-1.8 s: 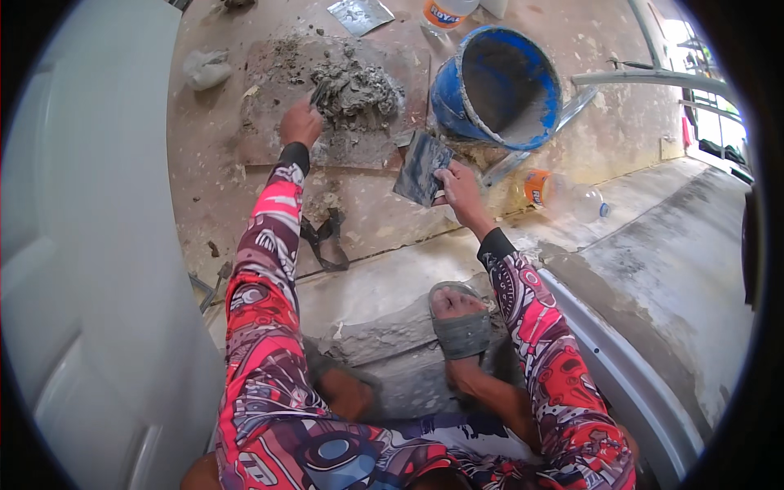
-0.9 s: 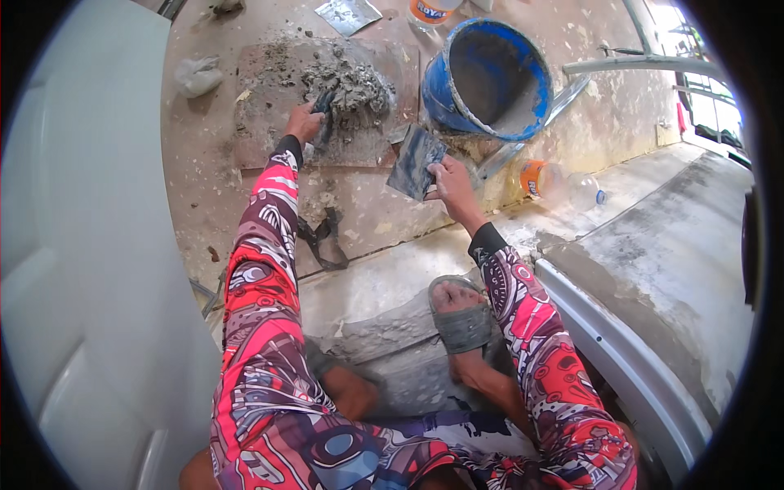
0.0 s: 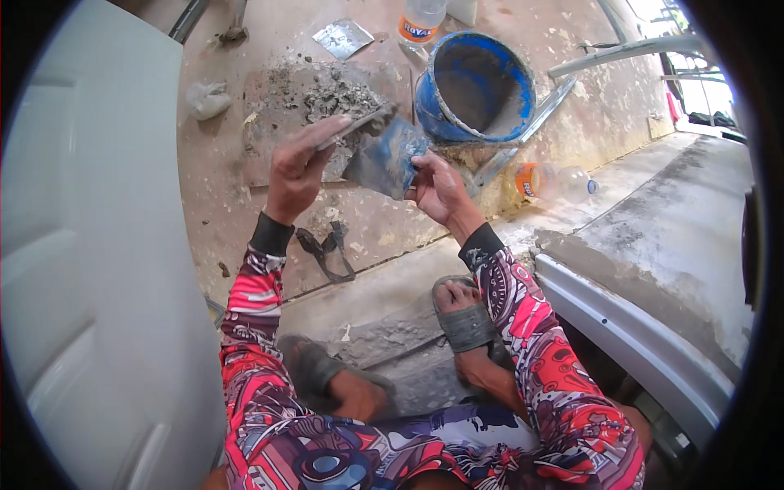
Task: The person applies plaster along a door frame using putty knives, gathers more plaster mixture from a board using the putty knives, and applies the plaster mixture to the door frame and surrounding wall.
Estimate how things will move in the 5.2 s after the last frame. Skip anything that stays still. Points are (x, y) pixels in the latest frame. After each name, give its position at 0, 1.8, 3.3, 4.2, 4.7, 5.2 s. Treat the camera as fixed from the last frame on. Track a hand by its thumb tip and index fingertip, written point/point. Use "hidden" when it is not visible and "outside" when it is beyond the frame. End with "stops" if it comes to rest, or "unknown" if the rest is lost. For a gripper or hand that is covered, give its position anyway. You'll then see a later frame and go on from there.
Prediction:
blue steel putty knife: (355, 126) (326, 128) (330, 143) (336, 167) (331, 111) (331, 152)
plaster-smeared gray putty knife: (388, 158) (401, 138) (386, 161) (382, 162) (395, 136) (419, 115)
left hand: (330, 143)/(344, 119) (317, 156)/(317, 153) (310, 130)/(320, 136) (322, 169)/(327, 156) (307, 154)/(309, 132) (308, 172)/(316, 149)
right hand: (417, 158)/(410, 152) (430, 146)/(425, 140) (421, 159)/(405, 147) (419, 181)/(401, 147) (429, 145)/(427, 146) (461, 120)/(447, 108)

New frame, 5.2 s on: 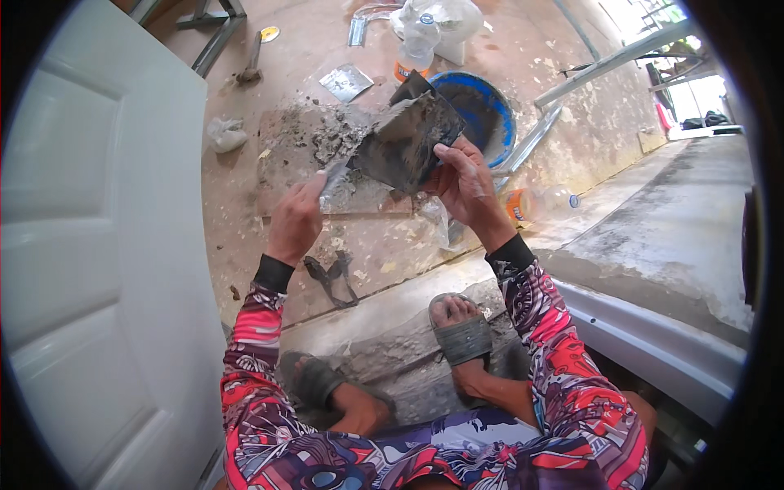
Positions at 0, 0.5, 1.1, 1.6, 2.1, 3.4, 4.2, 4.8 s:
blue steel putty knife: (336, 179) (332, 170) (317, 138) (335, 151) (284, 122) hidden hidden hidden
plaster-smeared gray putty knife: (407, 143) (375, 176) (389, 164) (377, 144) (368, 104) hidden hidden hidden
left hand: (316, 196)/(323, 176) (328, 188)/(338, 179) (304, 178)/(304, 157) (305, 190)/(321, 149) (272, 141)/(281, 129) unknown
right hand: (441, 145)/(429, 136) (409, 186)/(392, 148) (415, 173)/(409, 170) (407, 151)/(406, 153) (398, 97)/(383, 90) unknown

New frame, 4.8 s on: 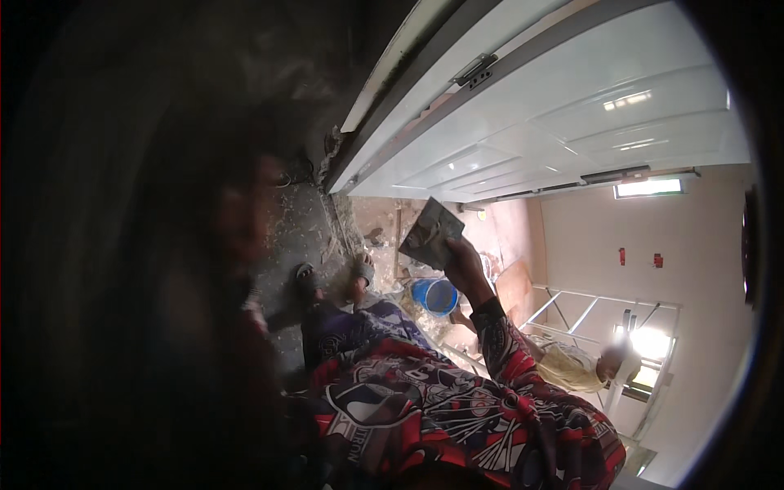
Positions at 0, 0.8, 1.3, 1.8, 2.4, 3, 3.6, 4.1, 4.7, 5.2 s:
blue steel putty knife: (361, 236) (388, 219) (376, 217) (382, 66) (391, 68) (393, 107) (395, 92) (428, 86) (409, 107) (388, 136)
plaster-smeared gray putty knife: (431, 234) (435, 193) (433, 185) (443, 214) (459, 215) (477, 232) (469, 222) (467, 217) stops
left hand: (279, 201)/(290, 161) (358, 227)/(388, 214) (358, 212)/(366, 200) (369, 95)/(365, 91) (397, 103)/(397, 68) (400, 135)/(404, 104) (382, 135)/(379, 124) (412, 113)/(435, 81) (409, 135)/(427, 104) (378, 165)/(387, 141)
right hand: (450, 241)/(438, 234) (458, 194)/(443, 191) (448, 201)/(444, 193) (463, 218)/(452, 208) (478, 220)/(465, 210) (494, 235)/(482, 223) (490, 226)/(475, 215) (488, 221)/(474, 211) stops

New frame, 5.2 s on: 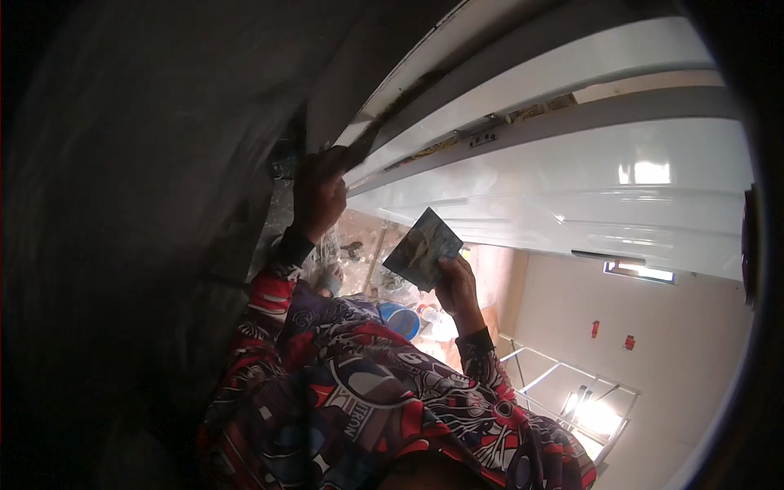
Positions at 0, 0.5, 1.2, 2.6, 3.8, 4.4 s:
blue steel putty knife: (359, 147) (384, 217) (397, 221) (388, 246) (410, 103) (405, 98)
plaster-smeared gray putty knife: (424, 250) (421, 226) (441, 234) (428, 221) (442, 246) (441, 248)
left hand: (341, 175)/(355, 152) (365, 229)/(375, 212) (358, 225)/(389, 216) (369, 252)/(393, 244) (412, 144)/(423, 109) (393, 133)/(418, 100)
right hand: (443, 260)/(432, 247) (441, 241)/(433, 224) (464, 242)/(450, 222) (443, 229)/(438, 220) (456, 258)/(449, 248) (457, 259)/(449, 246)

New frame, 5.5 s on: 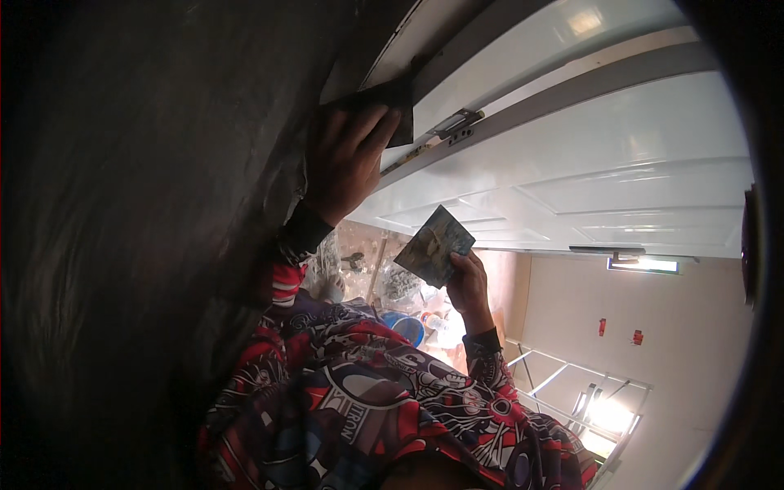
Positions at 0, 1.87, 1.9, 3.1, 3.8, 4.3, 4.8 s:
blue steel putty knife: (377, 113) (411, 232) (416, 235) (364, 182) (383, 108) (394, 103) (390, 113)
plaster-smeared gray putty knife: (435, 246) (451, 244) (450, 244) (438, 247) (447, 246) (447, 247) (439, 238)
left hand: (372, 144)/(393, 118) (376, 234)/(406, 226) (380, 232)/(412, 225) (350, 198)/(354, 191) (373, 143)/(381, 113) (389, 139)/(400, 105) (374, 145)/(394, 120)
right hand: (455, 256)/(446, 241) (470, 253)/(463, 239) (469, 253)/(463, 239) (452, 258)/(447, 242) (464, 254)/(456, 239) (465, 256)/(457, 240) (458, 248)/(449, 235)

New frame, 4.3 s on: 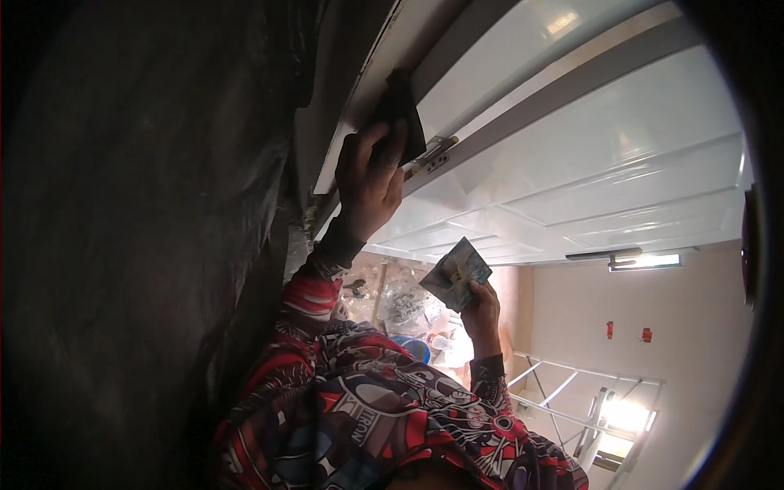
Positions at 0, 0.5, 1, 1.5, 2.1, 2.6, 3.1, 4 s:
blue steel putty knife: (394, 122) (390, 134) (402, 120) (388, 124) (373, 150) (352, 174) (363, 220) (347, 239)
plaster-smeared gray putty knife: (456, 276) (447, 267) (452, 268) (450, 270) (449, 269) (442, 263) (425, 257) (438, 245)
left hand: (391, 164)/(402, 125) (373, 172)/(395, 142) (386, 159)/(408, 124) (376, 156)/(401, 127) (367, 179)/(386, 152) (345, 197)/(361, 173) (354, 224)/(355, 220) (334, 253)/(334, 244)
right hand: (476, 284)/(466, 267) (468, 276)/(458, 262) (471, 278)/(461, 264) (468, 279)/(458, 266) (471, 277)/(460, 262) (463, 271)/(453, 259) (445, 268)/(438, 252) (457, 259)/(449, 242)

